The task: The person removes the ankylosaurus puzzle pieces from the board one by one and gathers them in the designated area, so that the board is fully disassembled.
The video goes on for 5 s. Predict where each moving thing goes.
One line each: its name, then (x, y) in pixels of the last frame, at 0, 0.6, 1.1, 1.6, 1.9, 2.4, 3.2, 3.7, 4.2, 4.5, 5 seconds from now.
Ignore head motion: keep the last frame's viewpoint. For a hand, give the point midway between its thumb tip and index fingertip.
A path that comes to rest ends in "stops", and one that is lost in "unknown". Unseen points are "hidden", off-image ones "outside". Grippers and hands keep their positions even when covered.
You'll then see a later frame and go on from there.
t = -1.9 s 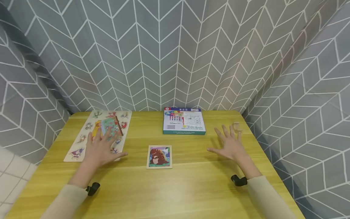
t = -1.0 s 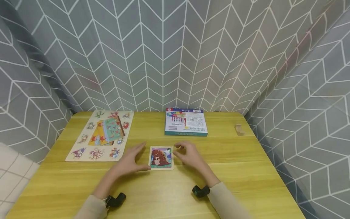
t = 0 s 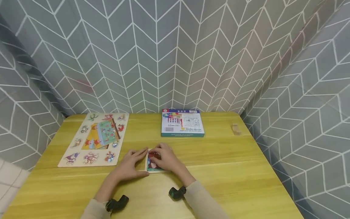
pink and brown corner puzzle piece: (151, 155) (151, 154) (151, 154) (152, 155) (152, 155) (152, 155) (150, 154) (150, 154) (152, 153) (168, 147) (175, 151)
right hand: (147, 156) (146, 157) (146, 157) (146, 156) (147, 156) (148, 155) (147, 154) (148, 155) (150, 151) (166, 148) (173, 151)

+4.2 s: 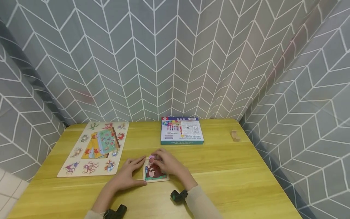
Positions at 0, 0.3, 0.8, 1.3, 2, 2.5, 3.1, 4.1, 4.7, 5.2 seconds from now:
pink and brown corner puzzle piece: (151, 160) (167, 154) (175, 158) stops
lilac and brown edge puzzle piece: hidden (155, 162) (155, 162) (155, 162) (155, 162) (155, 162) (155, 162) (155, 161) (156, 160) (165, 154)
right hand: (150, 158) (166, 155) (173, 158) (174, 157) (159, 155) (147, 165) (148, 164) (150, 162) (151, 163) (164, 155)

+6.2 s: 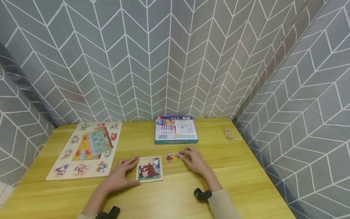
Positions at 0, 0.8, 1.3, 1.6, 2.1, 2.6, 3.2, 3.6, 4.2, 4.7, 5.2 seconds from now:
white and green corner puzzle piece: (156, 161) (156, 161) (157, 162) (156, 162) (156, 163) (157, 163) (156, 163) (156, 162) (157, 162) (164, 156) (188, 156)
right hand: (178, 156) (152, 166) (151, 168) (150, 168) (150, 168) (150, 168) (150, 166) (151, 166) (154, 163) (164, 156) (186, 155)

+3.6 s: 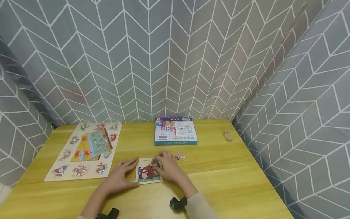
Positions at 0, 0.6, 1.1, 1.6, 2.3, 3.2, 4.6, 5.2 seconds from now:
white and green corner puzzle piece: (156, 164) (157, 163) (164, 157) (188, 157) (190, 157) hidden (190, 156) (190, 156)
right hand: (150, 167) (154, 164) (164, 157) (186, 157) (189, 156) (177, 153) (142, 170) (140, 172)

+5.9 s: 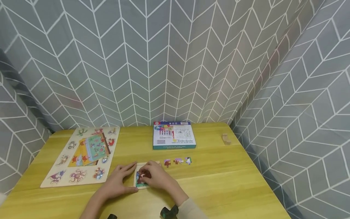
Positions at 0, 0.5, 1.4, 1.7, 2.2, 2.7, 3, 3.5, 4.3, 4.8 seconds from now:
blue and brown dinosaur face puzzle piece: (141, 175) (142, 174) (168, 173) (168, 173) (167, 172) hidden hidden hidden hidden hidden
right hand: (137, 176) (138, 174) (166, 173) (166, 173) (165, 171) (146, 171) stops

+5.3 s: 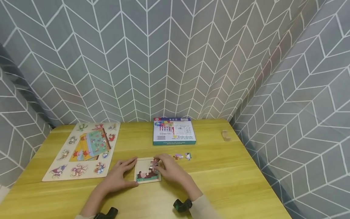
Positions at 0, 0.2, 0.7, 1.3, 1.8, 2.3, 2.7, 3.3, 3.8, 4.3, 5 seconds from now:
brown cross-shaped puzzle piece: (154, 165) (168, 162) (180, 165) stops
blue and purple edge puzzle piece: (155, 167) (155, 167) (155, 167) (155, 167) (155, 167) (155, 168) (155, 168) (155, 168) (155, 168) (173, 162) (189, 165)
right hand: (152, 164) (166, 164) (178, 165) (178, 166) (166, 166) (152, 170) (152, 170) (153, 169) (152, 169) (172, 163) (188, 165)

